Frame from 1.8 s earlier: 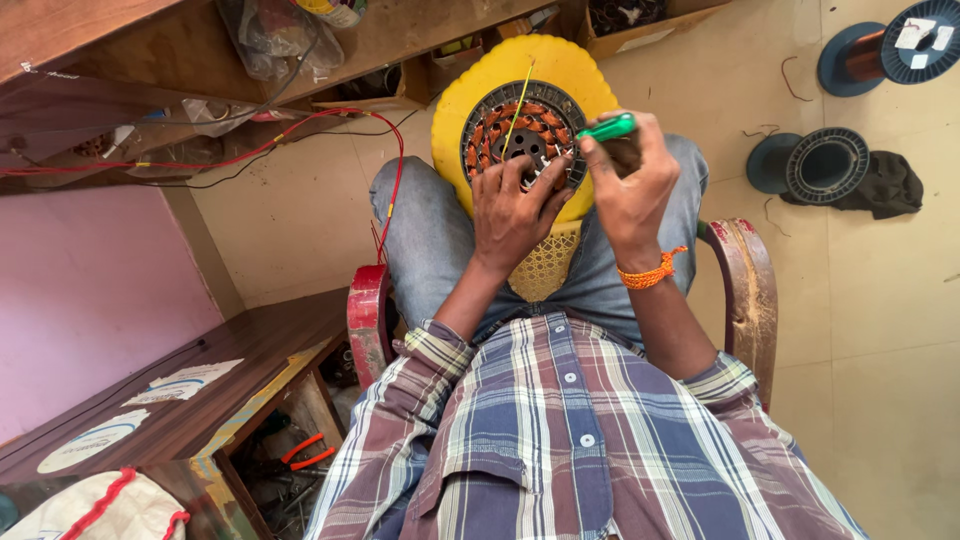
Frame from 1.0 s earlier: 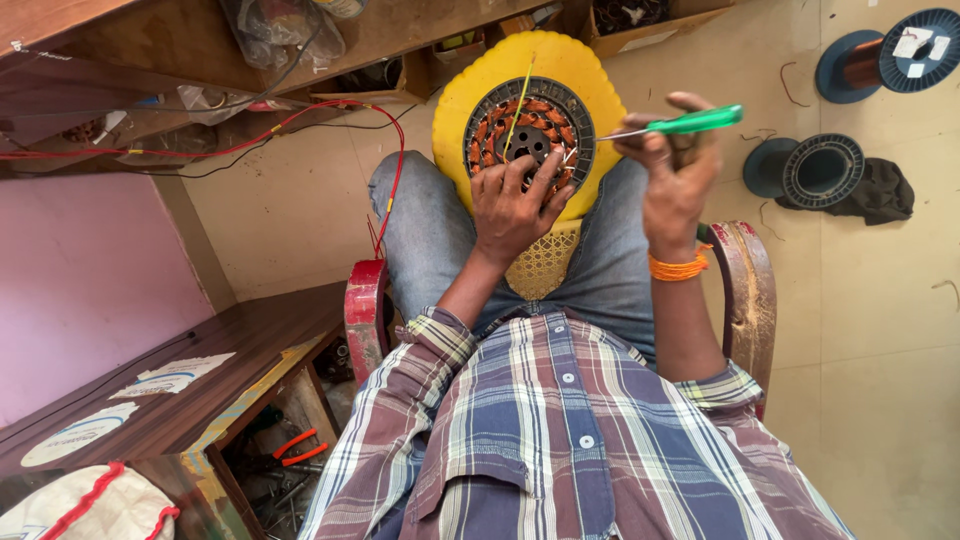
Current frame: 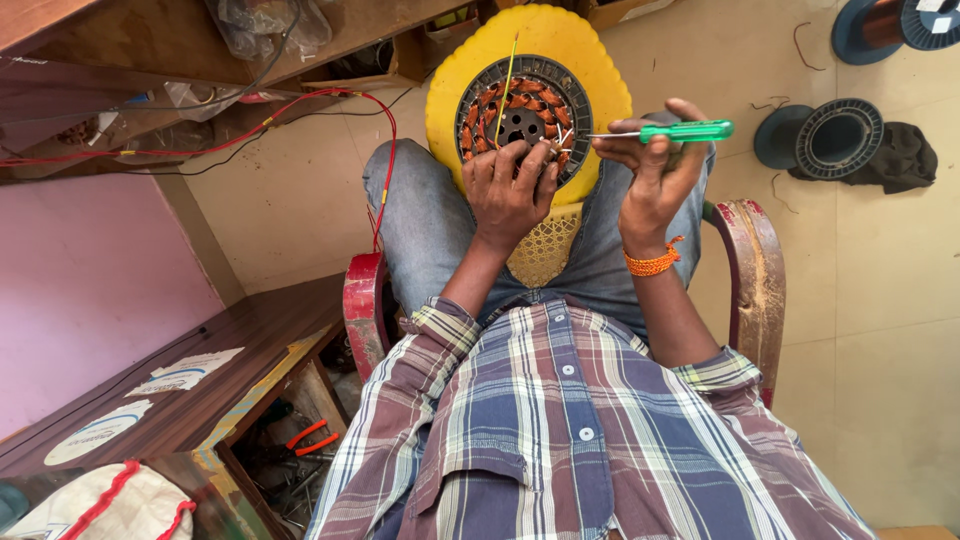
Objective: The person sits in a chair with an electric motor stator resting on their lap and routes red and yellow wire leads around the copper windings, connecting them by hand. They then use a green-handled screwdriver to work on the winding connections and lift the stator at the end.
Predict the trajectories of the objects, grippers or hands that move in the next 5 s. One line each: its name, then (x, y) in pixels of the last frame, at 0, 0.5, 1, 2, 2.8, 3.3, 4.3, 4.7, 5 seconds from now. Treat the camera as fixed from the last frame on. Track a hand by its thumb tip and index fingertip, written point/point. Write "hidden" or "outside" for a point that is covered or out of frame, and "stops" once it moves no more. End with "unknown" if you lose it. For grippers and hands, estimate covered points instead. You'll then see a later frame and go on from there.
green-handled screwdriver: (657, 133) (633, 139) (635, 122) (581, 109) (641, 117) (638, 113) (615, 118) (619, 136) (601, 139)
left hand: (553, 163)/(545, 143) (553, 162)/(546, 141) (554, 161)/(548, 142) (566, 162)/(562, 132) (558, 156)/(558, 125) (562, 155)/(541, 125) (535, 125)/(522, 120) (526, 127)/(514, 123) (522, 129)/(511, 123)
right hand: (663, 136)/(674, 103) (616, 140)/(637, 117) (615, 123)/(636, 103) (564, 116)/(583, 105) (631, 115)/(637, 102) (632, 112)/(639, 96) (604, 124)/(619, 101) (610, 142)/(617, 119) (591, 147)/(600, 124)

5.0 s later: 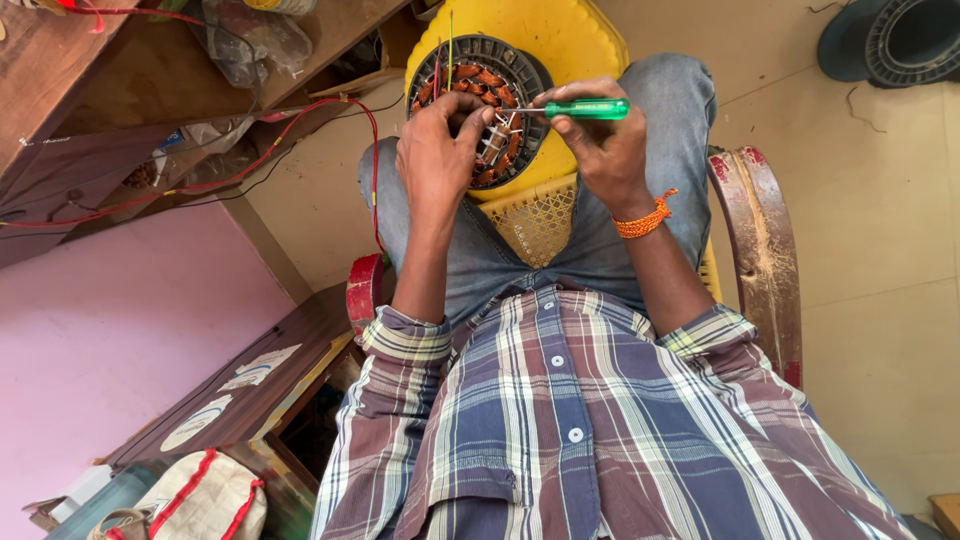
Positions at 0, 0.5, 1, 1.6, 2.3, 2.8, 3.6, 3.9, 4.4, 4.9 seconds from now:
green-handled screwdriver: (564, 110) (555, 110) (530, 121) (620, 102) (631, 93) (627, 107) (574, 60) (533, 74) (640, 54) (650, 54)
left hand: (486, 112)/(477, 106) (487, 110)/(477, 106) (491, 96)/(478, 95) (498, 86)/(483, 89) (439, 147)/(444, 147) (399, 114)/(405, 111) (460, 146)/(463, 141) (468, 142)/(469, 139) (424, 144)/(432, 143) (412, 140)/(411, 132)
right hand: (553, 121)/(561, 93) (535, 118)/(538, 99) (515, 127)/(518, 108) (602, 102)/(612, 80) (626, 94)/(628, 70) (612, 112)/(612, 87) (546, 61)/(564, 48) (503, 81)/(536, 74) (637, 41)/(636, 33) (656, 41)/(650, 37)

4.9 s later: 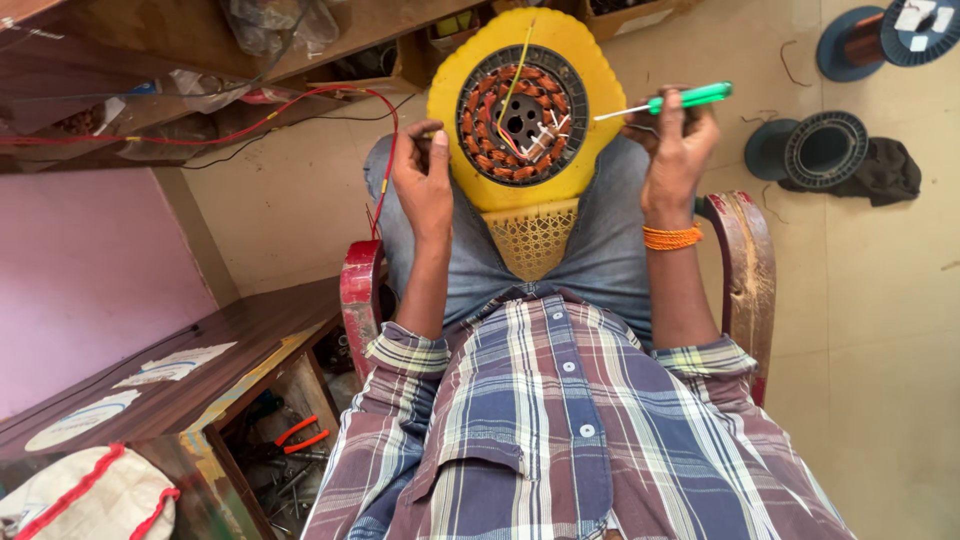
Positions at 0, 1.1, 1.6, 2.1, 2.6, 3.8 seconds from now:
green-handled screwdriver: (665, 104) (661, 122) (614, 140) (620, 114) (610, 100) (587, 125)
copper-wound motor stator: (514, 121) (524, 119) (523, 115) (528, 107) (536, 99) (526, 121)
left hand: (440, 133)/(439, 127) (541, 188)/(481, 78) (553, 168)/(494, 72) (521, 106)/(445, 36) (482, 32)/(490, 12) (488, 111)/(448, 73)
right hand: (674, 92)/(664, 91) (637, 111)/(637, 101) (585, 128)/(590, 116) (591, 109)/(591, 89) (583, 96)/(587, 73) (559, 133)/(586, 70)

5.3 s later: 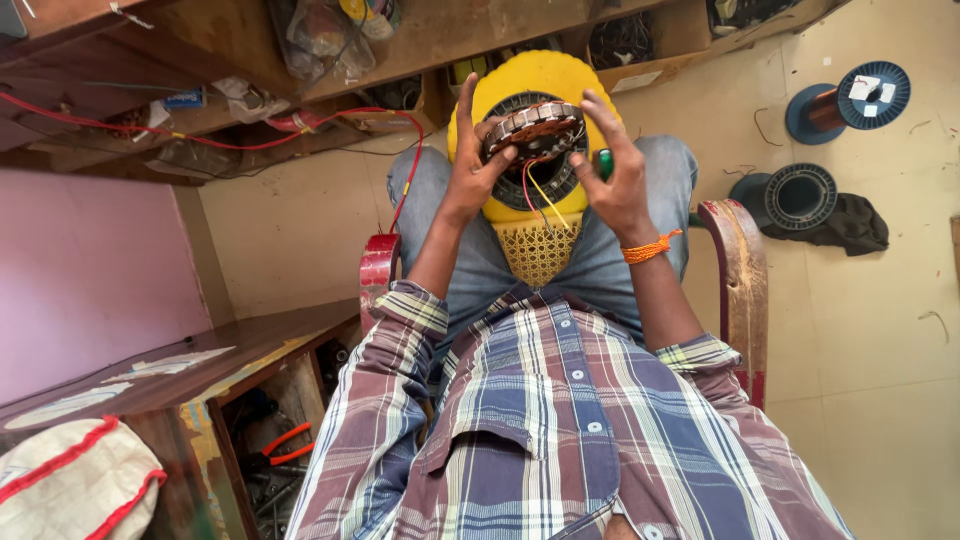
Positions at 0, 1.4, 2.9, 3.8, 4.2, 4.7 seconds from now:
green-handled screwdriver: (605, 162) (626, 185) (630, 143) (615, 149) (623, 149) (660, 158)
copper-wound motor stator: (533, 132) (530, 142) (537, 136) (533, 134) (540, 139) (542, 155)
left hand: (517, 153)/(469, 78) (548, 157)/(558, 111) (560, 153)/(551, 119) (557, 152)/(558, 112) (556, 155)/(558, 116) (559, 168)/(548, 105)
right hand: (574, 155)/(585, 104) (608, 179)/(595, 151) (634, 150)/(652, 115) (580, 146)/(597, 136) (591, 145)/(607, 139) (622, 154)/(643, 144)

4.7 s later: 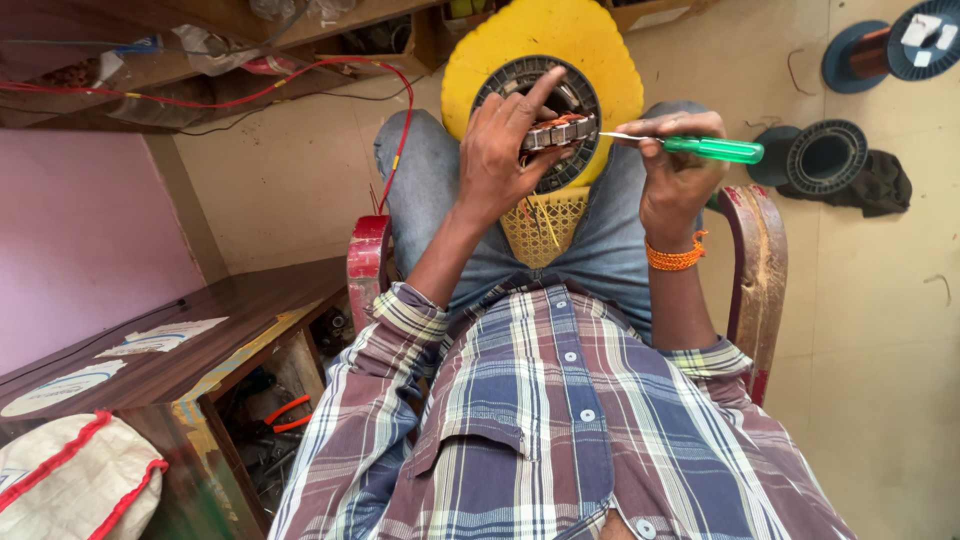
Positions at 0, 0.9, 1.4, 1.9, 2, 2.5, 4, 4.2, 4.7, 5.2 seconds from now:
green-handled screwdriver: (682, 144) (635, 137) (642, 115) (663, 123) (650, 126) (648, 138) (651, 122) (636, 126) (633, 138) (667, 128)
copper-wound motor stator: (547, 135) (543, 156) (540, 149) (539, 144) (537, 147) (538, 147) (542, 121) (541, 119) (543, 114) (545, 123)
left hand: (567, 149)/(557, 78) (568, 172)/(577, 127) (555, 171)/(559, 106) (542, 162)/(545, 122) (546, 164)/(549, 124) (550, 163)/(561, 115) (571, 143)/(576, 96) (570, 139)/(574, 97) (575, 134)/(576, 95) (555, 142)/(554, 97)
right hand: (640, 137)/(664, 126) (592, 140)/(608, 126) (610, 124)/(623, 107) (630, 123)/(646, 110) (615, 126)/(634, 114) (607, 136)/(625, 124) (613, 118)/(628, 104) (599, 125)/(613, 113) (598, 130)/(610, 122) (636, 121)/(648, 110)

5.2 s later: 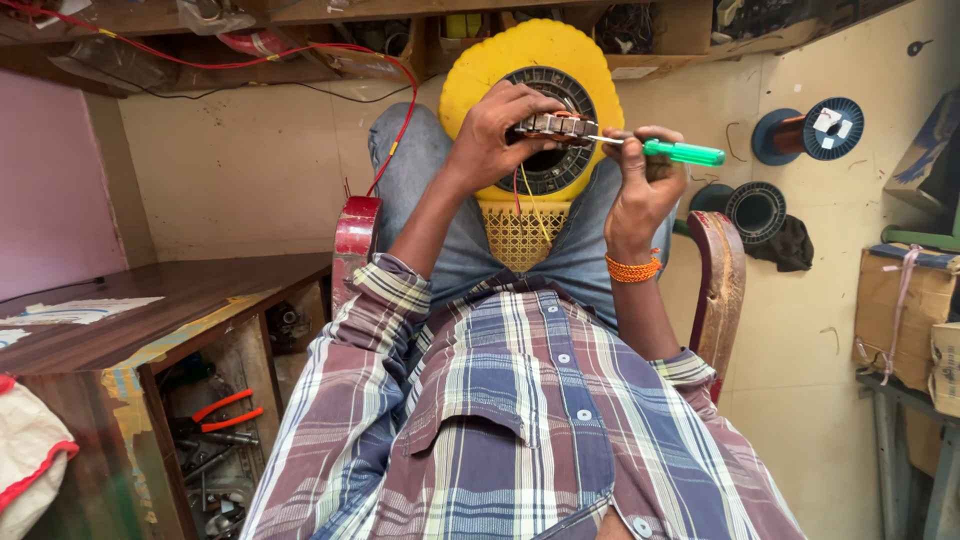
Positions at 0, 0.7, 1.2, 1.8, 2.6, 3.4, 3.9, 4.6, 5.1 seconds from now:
green-handled screwdriver: (655, 148) (642, 152) (623, 139) (659, 134) (636, 160) (641, 158) (636, 165) (621, 144) (588, 101)
copper-wound motor stator: (549, 127) (547, 146) (545, 150) (546, 145) (542, 155) stops
left hand: (556, 147)/(562, 104) (558, 162)/(565, 126) (559, 168)/(583, 128) (548, 166)/(556, 117) (547, 173)/(561, 137) (549, 177)/(563, 140) (548, 176)/(564, 140) (552, 173)/(566, 138) (552, 183)/(560, 150)
right hand: (630, 138)/(640, 131) (607, 143)/(619, 137) (588, 141)/(600, 130) (636, 129)/(641, 121) (605, 156)/(618, 147) (611, 157)/(622, 146) (601, 157)/(613, 149) (584, 145)/(594, 130) (576, 135)/(581, 101)

